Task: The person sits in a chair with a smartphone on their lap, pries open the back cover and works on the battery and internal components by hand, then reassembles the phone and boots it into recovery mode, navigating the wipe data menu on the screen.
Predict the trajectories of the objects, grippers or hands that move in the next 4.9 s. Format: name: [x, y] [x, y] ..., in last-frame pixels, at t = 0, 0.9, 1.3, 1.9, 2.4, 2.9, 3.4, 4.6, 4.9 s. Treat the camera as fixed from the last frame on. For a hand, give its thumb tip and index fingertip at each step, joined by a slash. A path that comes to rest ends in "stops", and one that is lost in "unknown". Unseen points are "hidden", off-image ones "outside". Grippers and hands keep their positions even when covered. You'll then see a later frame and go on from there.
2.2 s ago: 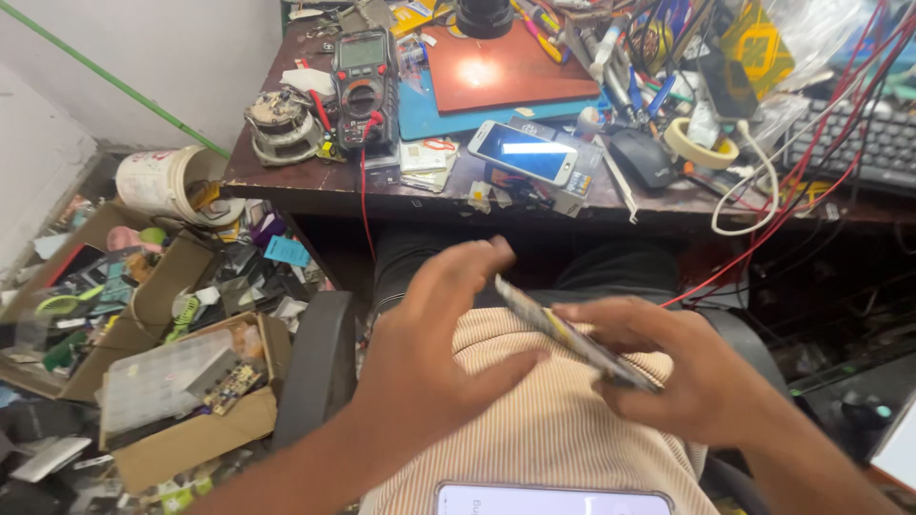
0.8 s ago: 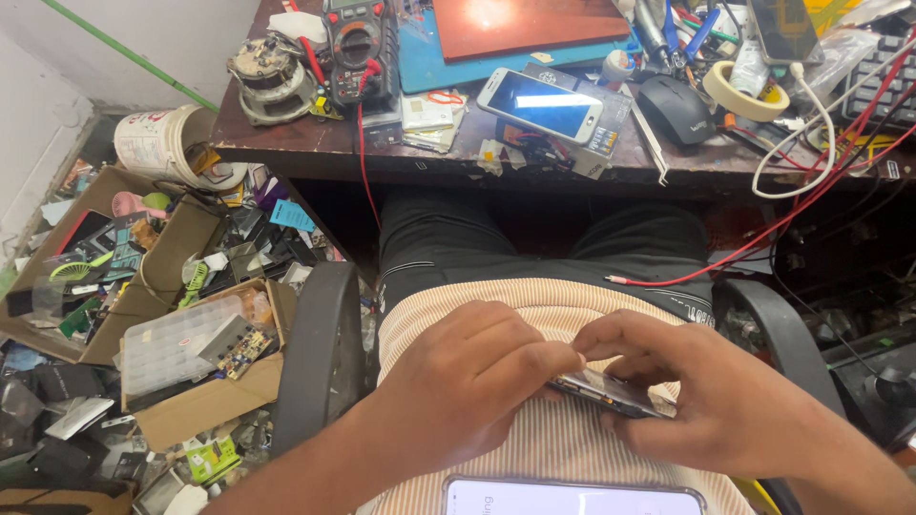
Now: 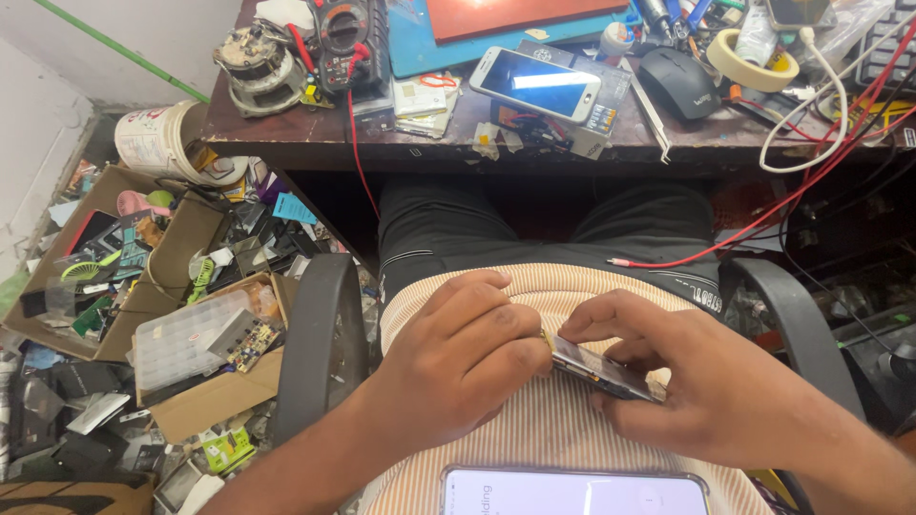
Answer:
black smartphone with exposed battery: [580, 365] [589, 368] [612, 377] [595, 379] [596, 381] [591, 384] [590, 386] [577, 391] [577, 394]
left hand: [544, 368]/[536, 356] [540, 375]/[547, 357] [560, 360]/[552, 348] [542, 362]/[530, 352] [542, 363]/[531, 356] [543, 367]/[532, 359] [539, 369]/[529, 365] [526, 388]/[521, 377] [519, 395]/[524, 377]
right hand: [610, 409]/[566, 330] [598, 406]/[570, 334] [633, 379]/[605, 333] [632, 386]/[603, 330] [633, 392]/[595, 321] [631, 395]/[595, 320] [626, 395]/[592, 320] [619, 422]/[585, 345] [618, 426]/[585, 350]

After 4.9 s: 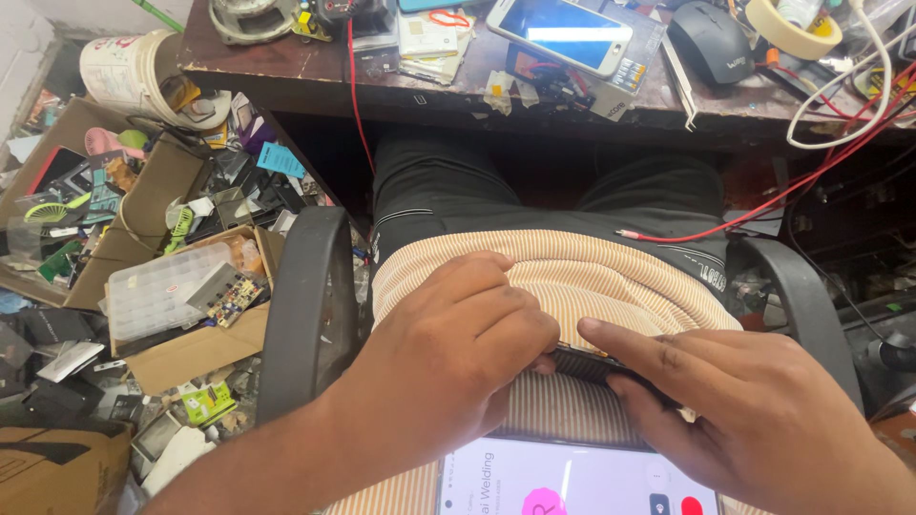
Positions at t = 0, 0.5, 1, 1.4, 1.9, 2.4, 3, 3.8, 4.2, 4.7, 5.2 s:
black smartphone with exposed battery: [587, 368] [587, 366] [586, 363] [582, 368] [583, 353] [589, 370] [617, 360] [604, 347] [609, 352] [608, 351] [616, 357]
left hand: [527, 366]/[536, 348] [530, 361]/[536, 346] [531, 349]/[535, 341] [544, 383]/[534, 339] [568, 375]/[531, 328] [553, 377]/[534, 348] [586, 339]/[545, 331] [573, 284]/[554, 307] [576, 289]/[553, 312] stops
right hand: [622, 402]/[595, 323] [621, 400]/[593, 322] [621, 393]/[592, 320] [628, 409]/[601, 328] [641, 393]/[621, 314] outside/[636, 359] [698, 466]/[647, 308] [656, 480]/[621, 443] [682, 486]/[646, 451] [671, 498]/[636, 467] [694, 497]/[671, 448]

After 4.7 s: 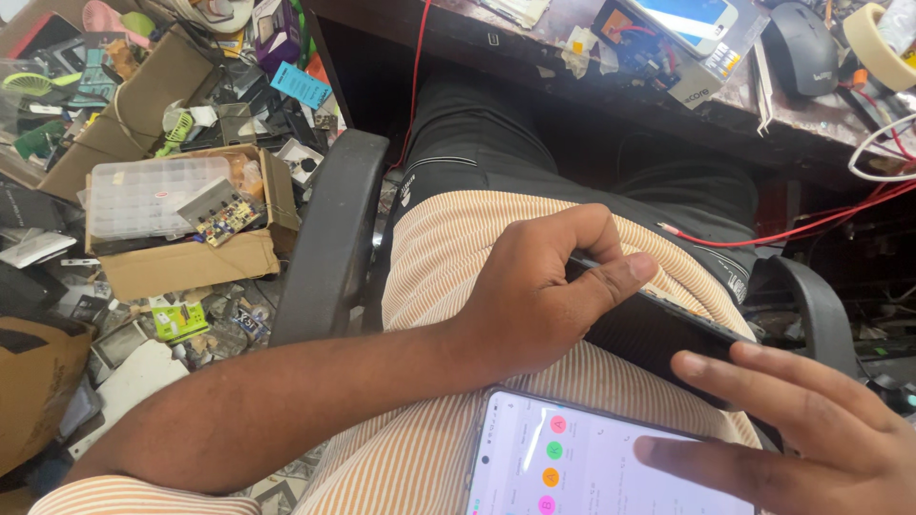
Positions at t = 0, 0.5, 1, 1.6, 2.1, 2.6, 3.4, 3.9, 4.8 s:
black smartphone with exposed battery: [667, 333] [675, 341] [681, 341] [668, 387] [658, 389] [668, 364] [652, 348] [649, 355] [644, 355]
left hand: [647, 264]/[607, 285] [647, 266]/[604, 290] [646, 271]/[600, 290] [658, 383]/[590, 357] [609, 388]/[592, 350] [624, 367]/[604, 333] [591, 354]/[658, 320] [590, 373]/[629, 333] [576, 384]/[612, 357]
right hand: [689, 486]/[657, 451] [712, 488]/[697, 439] outside [729, 421]/[708, 391] [656, 417]/[682, 365] [670, 387]/[686, 347] [653, 365]/[680, 318] [627, 393]/[655, 352] [625, 429]/[669, 382]

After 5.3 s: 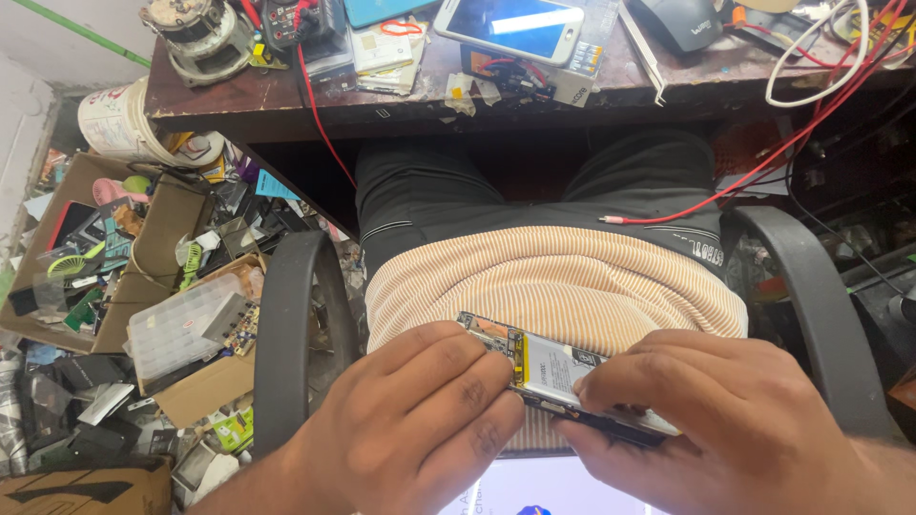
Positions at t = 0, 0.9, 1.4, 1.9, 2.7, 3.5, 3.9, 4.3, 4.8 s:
black smartphone with exposed battery: [561, 378] [553, 362] [550, 356] [541, 351] [543, 343] [549, 343] [550, 344] [556, 343] [558, 347]
left hand: [493, 439]/[508, 397] [497, 400]/[509, 358] [485, 393]/[513, 348] [485, 396]/[517, 344] [491, 360]/[516, 333] [499, 345]/[517, 332] [505, 347]/[520, 329] [514, 343]/[526, 328] [511, 344]/[526, 335]
right hand: [576, 443]/[604, 394] outside/[622, 404] [636, 454]/[594, 371] [619, 405]/[558, 354] [598, 381]/[560, 340] [598, 366]/[555, 330] [599, 368]/[556, 328] [608, 370]/[565, 326] [613, 377]/[570, 330]

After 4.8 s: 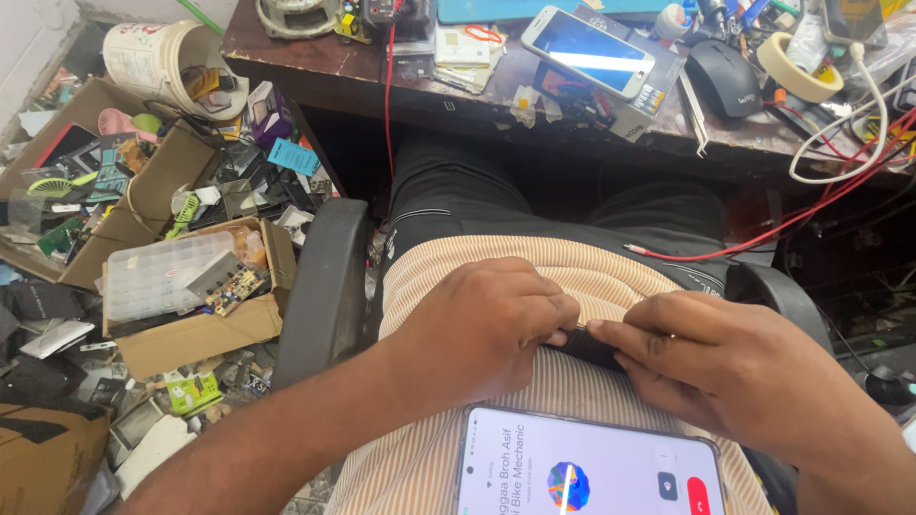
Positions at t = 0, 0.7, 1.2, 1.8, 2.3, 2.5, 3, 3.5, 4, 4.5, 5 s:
black smartphone with exposed battery: [587, 346] [578, 342] [571, 343] [583, 345] [589, 341] [602, 342] [616, 344] stops
left hand: [545, 335]/[564, 328] [531, 340]/[547, 327] [516, 332]/[534, 322] [544, 336]/[551, 328] [549, 328]/[559, 317] [544, 327]/[554, 319] [544, 324]/[552, 313] stops
right hand: [629, 384]/[599, 334] [617, 374]/[587, 331] [617, 373]/[581, 334] [617, 372]/[585, 330] [621, 360]/[590, 318] [625, 369]/[610, 275] [664, 240]/[666, 183] [700, 247]/[707, 219] [642, 291]/[632, 276] [627, 253]/[624, 196] [625, 269]/[618, 242]

